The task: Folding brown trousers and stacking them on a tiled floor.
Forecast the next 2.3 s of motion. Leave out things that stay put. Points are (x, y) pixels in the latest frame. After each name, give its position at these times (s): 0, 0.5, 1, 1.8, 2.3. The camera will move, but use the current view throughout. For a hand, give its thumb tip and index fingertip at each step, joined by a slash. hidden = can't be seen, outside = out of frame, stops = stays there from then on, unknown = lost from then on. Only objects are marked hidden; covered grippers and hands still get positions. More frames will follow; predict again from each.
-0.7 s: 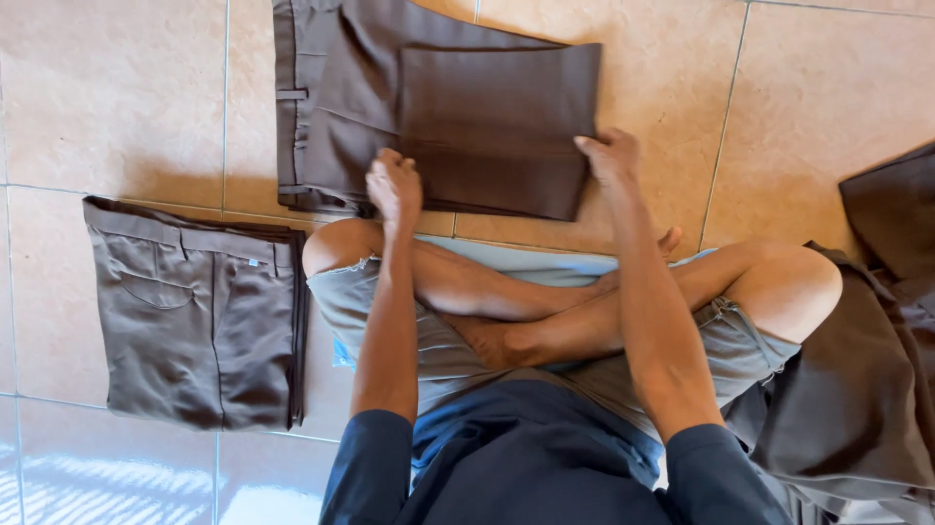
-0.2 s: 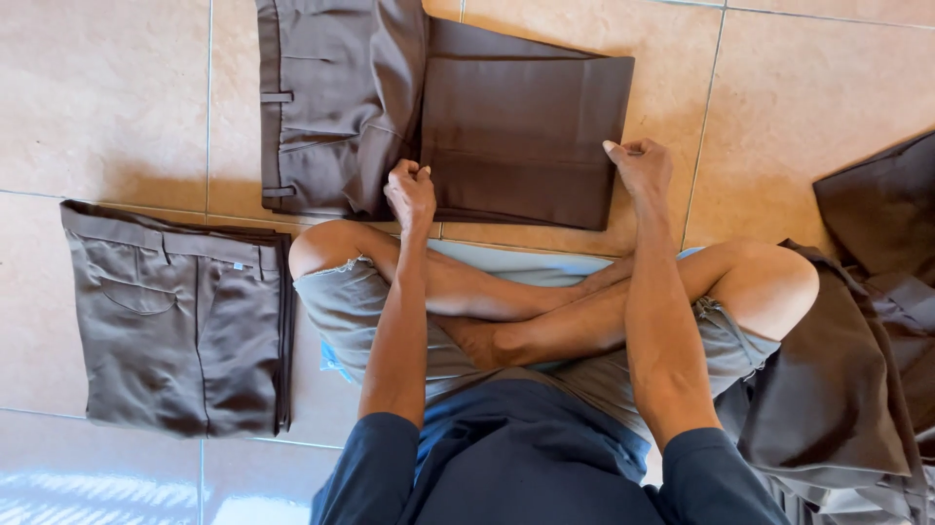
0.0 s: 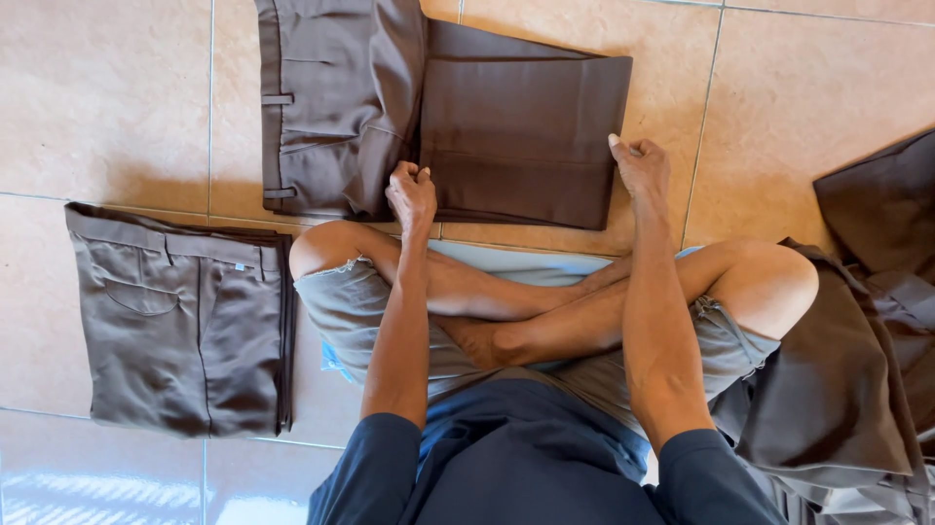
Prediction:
brown trousers: (444, 122) (444, 123) (489, 127) (478, 126) (497, 119)
left hand: (423, 174)/(421, 175) (427, 174)/(425, 177) (464, 194)/(446, 164) (496, 174)/(502, 154) (503, 169)/(504, 153)
right hand: (614, 141)/(626, 149) (618, 143)/(629, 146) (586, 163)/(606, 132) (688, 147)/(717, 139) (735, 121)/(740, 117)

